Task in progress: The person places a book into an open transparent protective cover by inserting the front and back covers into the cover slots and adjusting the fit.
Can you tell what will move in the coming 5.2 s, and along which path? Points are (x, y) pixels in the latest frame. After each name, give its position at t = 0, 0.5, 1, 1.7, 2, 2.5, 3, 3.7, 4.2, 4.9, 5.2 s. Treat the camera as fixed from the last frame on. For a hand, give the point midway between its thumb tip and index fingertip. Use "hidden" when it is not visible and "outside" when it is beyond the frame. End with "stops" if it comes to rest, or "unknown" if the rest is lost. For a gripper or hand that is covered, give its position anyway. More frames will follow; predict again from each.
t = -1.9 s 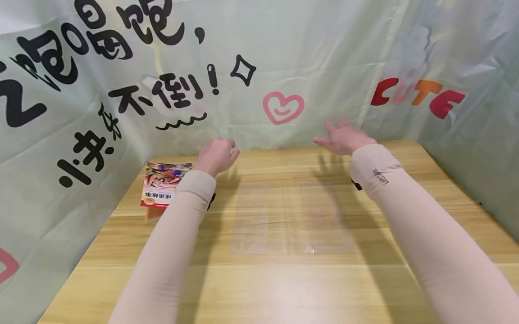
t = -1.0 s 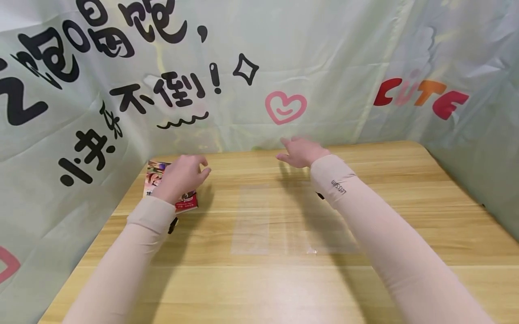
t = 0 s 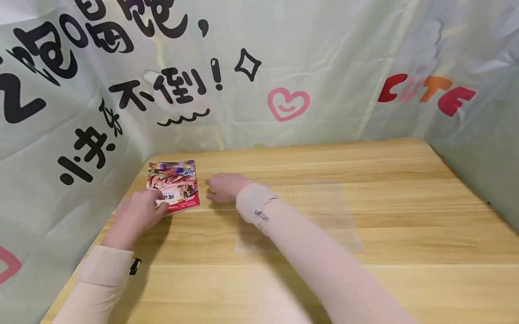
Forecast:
colorful illustrated storybook: (173, 184) (171, 185) (175, 185) (180, 188) (182, 189) (182, 193) (183, 197) (181, 206) (179, 206) stops
left hand: (166, 205) (160, 218) (162, 221) (162, 221) (159, 221) (155, 222) (152, 220) (151, 221) (151, 221) (152, 221) (155, 219)
right hand: (209, 189) (198, 209) (197, 207) (193, 210) (188, 215) (182, 224) (175, 239) (161, 255) (186, 215) (194, 208) (193, 213)

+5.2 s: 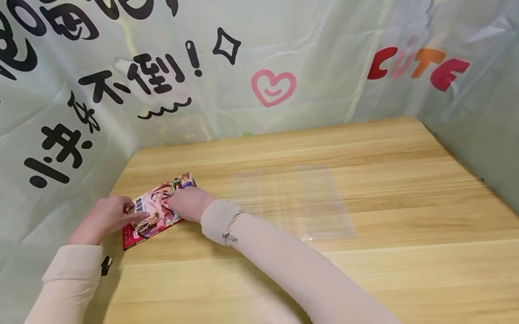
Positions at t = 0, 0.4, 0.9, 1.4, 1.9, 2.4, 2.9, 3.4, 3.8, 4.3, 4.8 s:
colorful illustrated storybook: (160, 209) (158, 212) (156, 212) (153, 219) (149, 225) (150, 224) (149, 225) (149, 227) (147, 228) stops
left hand: (141, 218) (144, 215) (147, 210) (153, 205) (152, 205) (153, 205) (156, 203) (157, 204) (143, 203) (130, 221) (130, 220)
right hand: (179, 209) (173, 221) (169, 231) (160, 252) (169, 225) (182, 207) (182, 209) (174, 230) (171, 234) (171, 237) (170, 240)

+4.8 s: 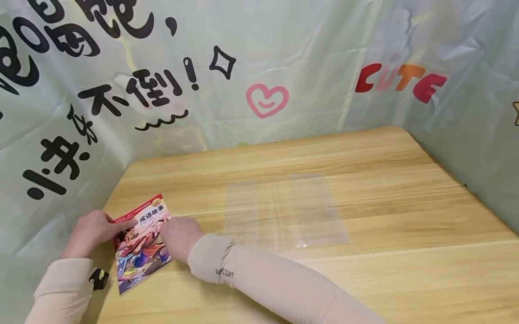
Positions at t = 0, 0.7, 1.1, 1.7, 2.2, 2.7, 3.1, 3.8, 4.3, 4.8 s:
colorful illustrated storybook: (142, 241) (142, 241) (140, 240) (139, 239) (137, 233) (135, 226) (134, 222) (130, 214) (143, 209) (164, 204)
left hand: (125, 229) (120, 219) (115, 215) (111, 210) (105, 203) (98, 194) (99, 185) (90, 181) (104, 177) (126, 172)
right hand: (166, 249) (167, 251) (168, 250) (171, 252) (171, 249) (173, 246) (170, 240) (173, 226) (190, 225) (209, 221)

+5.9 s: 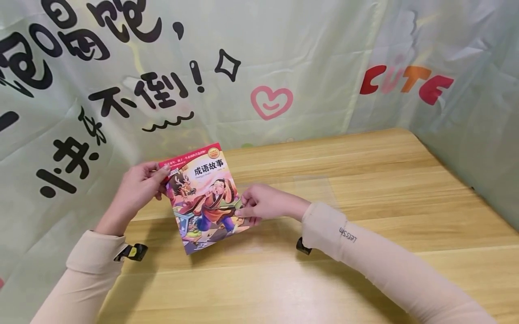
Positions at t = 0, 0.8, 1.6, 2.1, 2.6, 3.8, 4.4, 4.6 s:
colorful illustrated storybook: (205, 198) (231, 195) (259, 192) (276, 194) (292, 194) (311, 204) (312, 208) (312, 209)
left hand: (173, 170) (203, 168) (229, 168) (249, 168) (263, 167) (284, 179) (281, 186) (279, 190)
right hand: (246, 216) (272, 214) (297, 215) (314, 219) (330, 220) (347, 227) stops

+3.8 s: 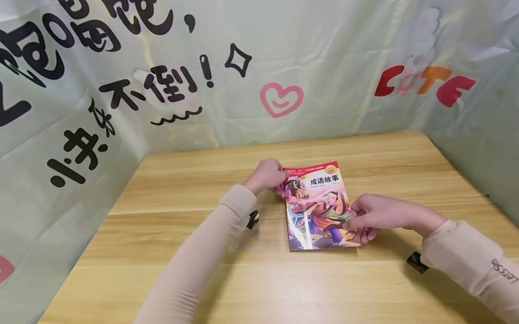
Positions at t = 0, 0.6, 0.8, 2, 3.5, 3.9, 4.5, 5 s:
left hand: (291, 179) (288, 186) (286, 189) (292, 193) (284, 185) (266, 202) (263, 212) (267, 214)
right hand: (355, 230) (354, 234) (355, 234) (356, 230) (351, 202) (347, 196) stops

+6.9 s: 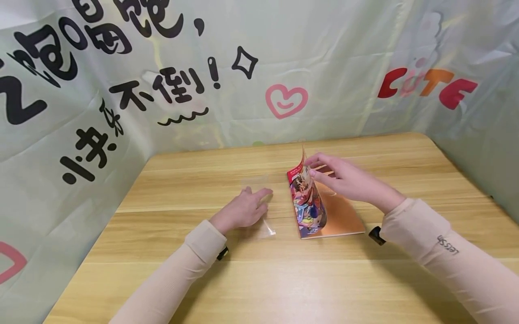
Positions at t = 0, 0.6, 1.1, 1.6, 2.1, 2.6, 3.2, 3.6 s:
transparent plastic book cover: (285, 204) (283, 205) (282, 205) (280, 206) (278, 206) (276, 206) stops
right hand: (311, 170) (299, 180) (296, 187) (297, 187) (294, 193) (292, 197) stops

